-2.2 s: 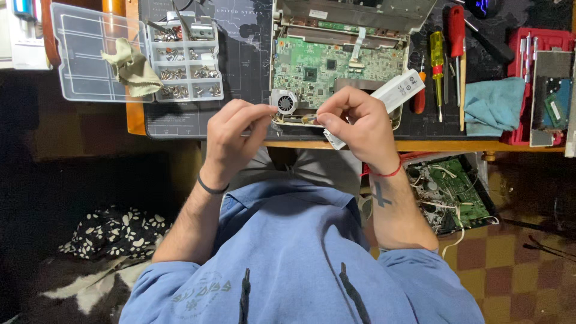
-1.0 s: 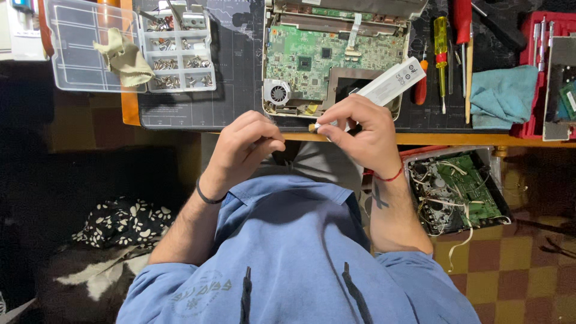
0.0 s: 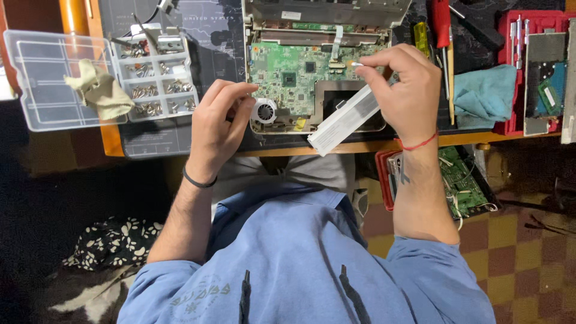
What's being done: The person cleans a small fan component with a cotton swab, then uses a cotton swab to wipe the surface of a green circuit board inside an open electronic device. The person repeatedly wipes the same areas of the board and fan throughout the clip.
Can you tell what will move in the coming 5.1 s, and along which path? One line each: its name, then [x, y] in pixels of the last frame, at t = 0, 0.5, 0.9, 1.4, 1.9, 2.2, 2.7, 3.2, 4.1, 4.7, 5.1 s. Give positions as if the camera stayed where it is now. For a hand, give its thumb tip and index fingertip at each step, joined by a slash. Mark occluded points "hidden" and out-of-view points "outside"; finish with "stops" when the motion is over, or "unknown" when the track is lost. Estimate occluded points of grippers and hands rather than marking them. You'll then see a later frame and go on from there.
small cotton swab: [356, 64] [315, 44] [306, 42] [328, 76] [329, 74] [326, 78] [345, 74] [344, 40] [310, 43] [293, 41] [281, 41]
left hand: [248, 98]/[255, 91] [255, 98]/[259, 85] [256, 101]/[260, 90] [259, 100]/[265, 95] [259, 104]/[265, 102] [260, 105]/[266, 103] [259, 106]/[264, 105] [262, 106]/[267, 102] [259, 104]/[267, 98] [256, 108]/[262, 102] [257, 107]/[260, 101]
right hand: [357, 64]/[361, 65] [325, 43]/[325, 49] [318, 44]/[317, 48] [330, 80]/[335, 80] [332, 75]/[337, 74] [330, 79]/[336, 80] [348, 77]/[354, 76] [356, 36]/[353, 46] [313, 38]/[319, 47] [305, 39]/[309, 51] [293, 38]/[296, 47]

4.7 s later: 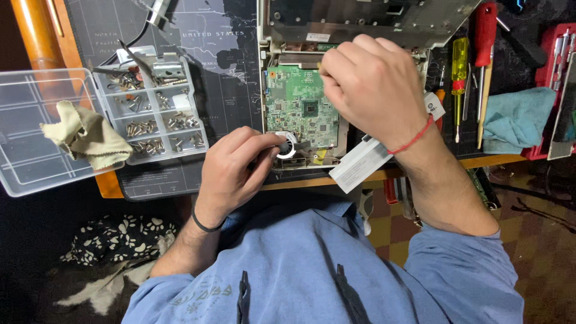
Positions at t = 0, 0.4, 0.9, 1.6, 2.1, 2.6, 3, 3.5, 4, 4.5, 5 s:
small cotton swab: [320, 67] [305, 67] [288, 78] [264, 93] [266, 79] [273, 105] [270, 82] [280, 84] [275, 115] [267, 91] [267, 99]
left hand: [276, 149]/[282, 141] [277, 149]/[280, 141] [275, 149]/[279, 142] [273, 154]/[279, 148] [273, 154]/[279, 150] [272, 154]/[280, 151] [272, 156]/[278, 152] [272, 155]/[278, 152] [259, 156]/[276, 155] [259, 157]/[272, 158] [260, 159]/[272, 158]
right hand: [334, 65]/[339, 81] [320, 64]/[324, 77] [297, 75]/[302, 85] [277, 91]/[277, 90] [280, 75]/[281, 80] [282, 94]/[282, 101] [283, 74]/[283, 80] [287, 77]/[280, 76] [277, 110]/[271, 111] [273, 90]/[268, 85] [273, 93]/[262, 86]

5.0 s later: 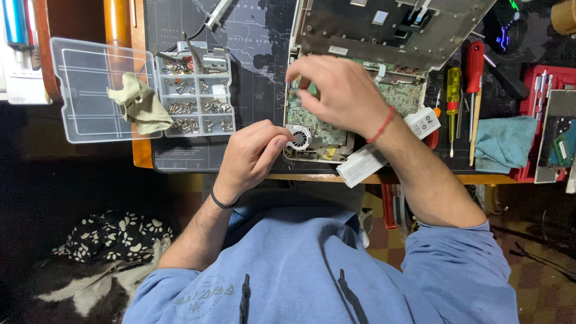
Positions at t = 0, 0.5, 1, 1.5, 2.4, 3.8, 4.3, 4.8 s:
small cotton swab: [294, 92] [290, 115] [291, 114] [291, 91] [289, 100] [296, 116] [293, 111] [292, 119]
left hand: [284, 137]/[292, 141] [265, 138]/[289, 143] [281, 133]/[290, 141] [281, 134]/[291, 142] [283, 134]/[292, 140] [274, 135]/[283, 126] stops
right hand: [300, 88]/[292, 81] [298, 113]/[281, 101] [298, 110]/[279, 97] [298, 90]/[281, 76] [296, 96]/[277, 84] [299, 114]/[289, 105] [297, 107]/[291, 108] [298, 114]/[291, 116]

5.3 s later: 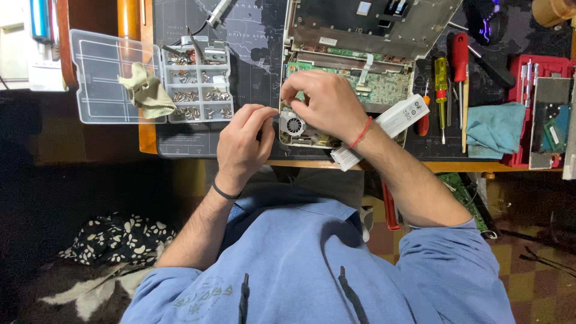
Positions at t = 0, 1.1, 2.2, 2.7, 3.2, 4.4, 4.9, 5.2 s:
small cotton swab: [289, 103] [288, 96] [288, 85] [283, 86] [286, 85] [292, 110] [303, 110] [297, 112]
right hand: [292, 98]/[286, 102] [293, 95]/[289, 93] [295, 76]/[289, 80] [289, 82]/[283, 83] [292, 79]/[285, 82] [291, 102]/[282, 101] [304, 104]/[305, 105] [295, 105]/[295, 107]

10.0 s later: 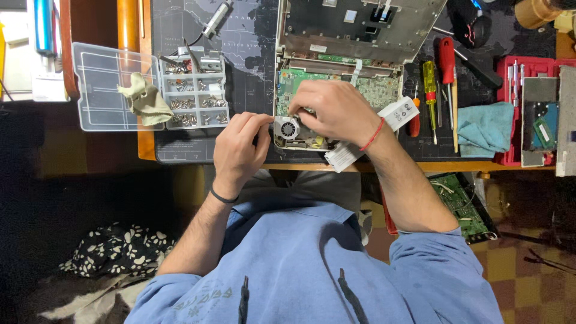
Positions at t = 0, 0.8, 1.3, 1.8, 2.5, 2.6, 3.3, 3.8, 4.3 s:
small cotton swab: [296, 114] [296, 115] [303, 108] [301, 111] [295, 103] [293, 81] [285, 73] [284, 83] [281, 79]
right hand: [299, 111]/[298, 115] [296, 110]/[294, 114] [306, 102]/[305, 104] [302, 107]/[298, 109] [291, 96]/[289, 103] [293, 79]/[289, 77] [289, 72]/[273, 59] [284, 84]/[260, 64] [286, 77]/[260, 53]

